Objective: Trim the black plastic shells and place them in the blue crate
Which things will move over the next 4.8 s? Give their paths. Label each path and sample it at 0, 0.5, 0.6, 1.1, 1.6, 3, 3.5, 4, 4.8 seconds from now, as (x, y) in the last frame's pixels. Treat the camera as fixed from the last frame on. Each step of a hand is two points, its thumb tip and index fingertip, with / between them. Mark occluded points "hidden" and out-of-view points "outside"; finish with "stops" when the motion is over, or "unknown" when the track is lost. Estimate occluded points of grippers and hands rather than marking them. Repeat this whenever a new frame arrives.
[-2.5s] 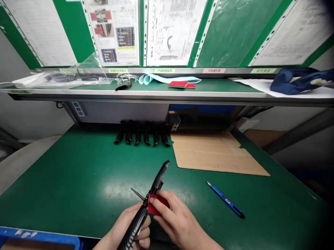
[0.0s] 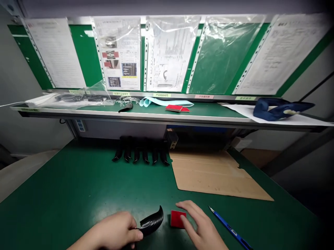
blue craft knife: (230, 228) (230, 228) (230, 228) (230, 228) (230, 228) (230, 228) (230, 228) (230, 228) (186, 240)
black plastic runner: (148, 229) (151, 229) (149, 226) (138, 213) hidden (133, 222) (53, 197) hidden hidden
pair of long black plastic shells: hidden hidden hidden (147, 239) hidden hidden hidden (134, 247) outside
pair of short black plastic shells: (152, 222) (157, 233) (153, 239) (134, 191) (134, 200) (152, 232) stops
left hand: (145, 234)/(137, 248) (156, 238)/(142, 246) (153, 244)/(136, 238) (136, 213)/(141, 225) unknown
right hand: (179, 221)/(173, 210) (158, 233)/(159, 232) (165, 228)/(161, 231) (151, 225)/(150, 206) (144, 228)/(143, 223) unknown

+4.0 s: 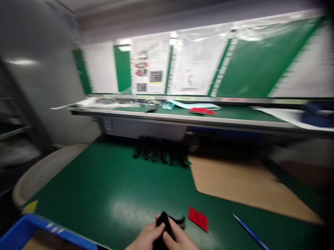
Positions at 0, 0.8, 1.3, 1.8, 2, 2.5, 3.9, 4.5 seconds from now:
blue craft knife: (250, 232) (216, 233) (220, 225) (214, 227) (201, 240) (223, 238) (224, 249) (203, 248)
pair of long black plastic shells: (162, 229) (180, 240) outside outside outside outside outside outside
left hand: (163, 218)/(169, 223) (183, 230)/(189, 249) (189, 243)/outside (187, 242)/outside (186, 238)/outside (180, 229)/(184, 231) (187, 245)/outside (178, 241)/(180, 239)
right hand: (167, 234)/(162, 220) (213, 233)/(212, 238) outside/(193, 236) outside (202, 241)/outside outside/(194, 243) outside outside

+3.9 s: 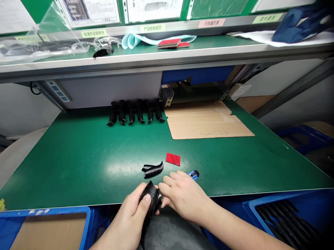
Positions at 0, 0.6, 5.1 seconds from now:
blue craft knife: (187, 178) (167, 187) hidden
pair of long black plastic shells: (149, 207) (147, 206) outside
pair of short black plastic shells: (152, 170) (152, 170) (194, 169)
left hand: (153, 190)/(161, 193) (145, 190)/(151, 183) (214, 178)/(203, 172)
right hand: (157, 198)/(166, 194) (164, 194)/(163, 193) unknown

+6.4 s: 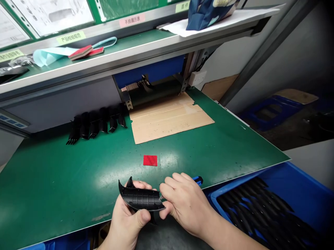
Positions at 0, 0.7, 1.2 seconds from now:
blue craft knife: (188, 185) (159, 195) (188, 188)
pair of short black plastic shells: (141, 198) (135, 188) (137, 195)
left hand: (147, 211)/(142, 186) (134, 189)/(133, 174) (143, 201)/(135, 180)
right hand: (160, 216)/(168, 200) (159, 221)/(156, 202) (154, 204)/(164, 199)

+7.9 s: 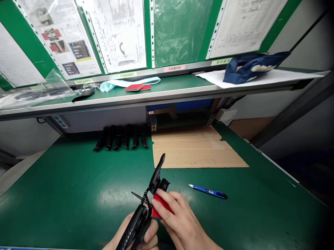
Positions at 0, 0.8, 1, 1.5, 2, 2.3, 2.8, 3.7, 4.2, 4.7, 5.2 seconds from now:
red sanding pad: (161, 206) (174, 183) (175, 189) (170, 190) stops
black plastic runner: (143, 199) (148, 195) (149, 198) (148, 206) (167, 206) (156, 194) (144, 180) (142, 188) (138, 188) (78, 172) hidden
pair of long black plastic shells: (135, 228) (144, 222) (145, 224) (176, 201) (206, 221) (182, 211) (154, 199) (132, 207) (140, 194) (146, 185) (144, 202)
pair of short black plastic shells: (158, 176) (163, 175) (165, 177) (158, 182) (169, 197) (162, 204) (144, 171) (134, 196) stops
left hand: (148, 202)/(149, 231) (153, 200)/(166, 199) (154, 201)/(162, 200) (150, 198)/(154, 187) (168, 198)/(162, 209) (157, 193)/(148, 194) (142, 182)/(144, 192) (134, 183)/(133, 195) (148, 191)/(145, 188) (86, 170)/(88, 169) (147, 191)/(154, 195)
right hand: (169, 209)/(155, 193) (180, 192)/(170, 177) (183, 185)/(169, 183) (188, 190)/(179, 184) (163, 204)/(167, 202) (181, 194)/(178, 195) (156, 184)/(155, 174) (156, 181)/(156, 182) (155, 207)/(152, 201) (142, 187)/(140, 179) (151, 196)/(147, 179)

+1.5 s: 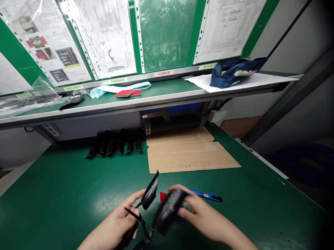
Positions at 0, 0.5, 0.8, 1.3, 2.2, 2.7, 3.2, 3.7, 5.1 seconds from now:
blue craft knife: (206, 196) (206, 196) (206, 196) (206, 196) (206, 196) (206, 196) (206, 196) (206, 196) (195, 218)
black plastic runner: (140, 219) (160, 217) (148, 205) (137, 189) (134, 198) (131, 198) (67, 184) hidden hidden
pair of long black plastic shells: (168, 212) (199, 232) (175, 222) (148, 209) (124, 220) (133, 205) (139, 193) (136, 214) outside
pair of short black plastic shells: (150, 192) (162, 207) (153, 216) (137, 179) (126, 207) stops
left hand: (141, 210)/(146, 197) (159, 209)/(154, 222) (149, 204)/(139, 205) (134, 192)/(137, 202) (126, 193)/(126, 206) (140, 201)/(139, 197) (76, 181)/(78, 180) (140, 202)/(148, 205) (163, 247)/outside
right hand: (180, 199)/(171, 192) (157, 214)/(160, 213) (174, 202)/(171, 204) (150, 192)/(148, 182) (149, 189)/(150, 190) (150, 217)/(146, 210) (135, 197)/(134, 187) (143, 207)/(141, 188) outside/(172, 237)

